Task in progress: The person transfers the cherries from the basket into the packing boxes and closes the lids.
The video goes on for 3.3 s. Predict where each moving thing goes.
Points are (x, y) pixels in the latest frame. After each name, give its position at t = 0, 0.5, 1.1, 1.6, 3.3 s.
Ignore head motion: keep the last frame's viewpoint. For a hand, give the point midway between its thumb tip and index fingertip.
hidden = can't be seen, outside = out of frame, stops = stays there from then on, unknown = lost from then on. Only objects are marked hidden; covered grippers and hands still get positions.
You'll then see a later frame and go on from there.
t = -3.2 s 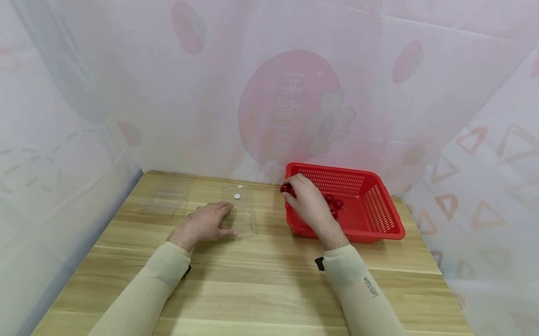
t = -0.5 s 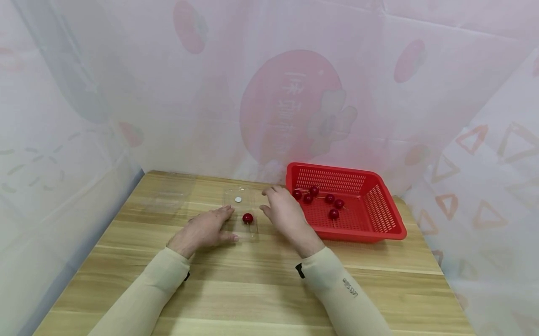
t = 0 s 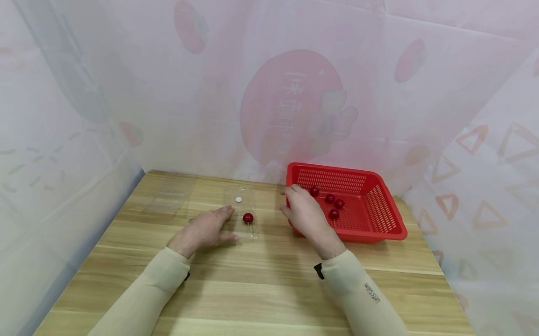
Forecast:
right hand: (273, 200) (287, 202) (292, 214) (293, 221) (291, 204)

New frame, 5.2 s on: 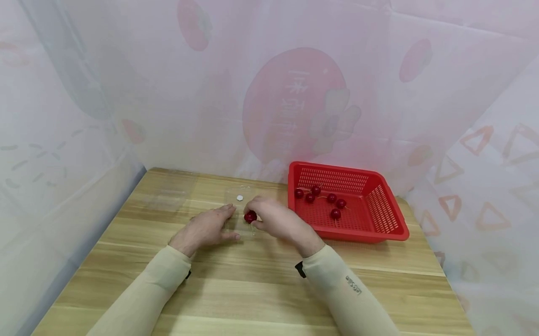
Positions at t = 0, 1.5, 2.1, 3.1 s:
dark red cherry: (250, 216) (237, 228) stops
right hand: (242, 220) (232, 228) (247, 213) (287, 200)

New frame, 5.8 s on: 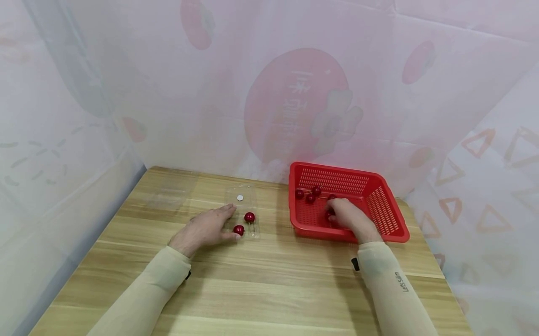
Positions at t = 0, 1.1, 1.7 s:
dark red cherry: (331, 214) (311, 203) (301, 196)
right hand: (318, 215) (300, 205) (292, 199)

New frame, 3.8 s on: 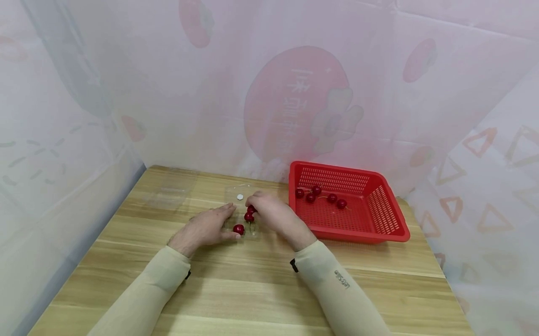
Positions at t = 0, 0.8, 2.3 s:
dark red cherry: (252, 209) (238, 219) (237, 215)
right hand: (243, 209) (232, 214) (277, 194)

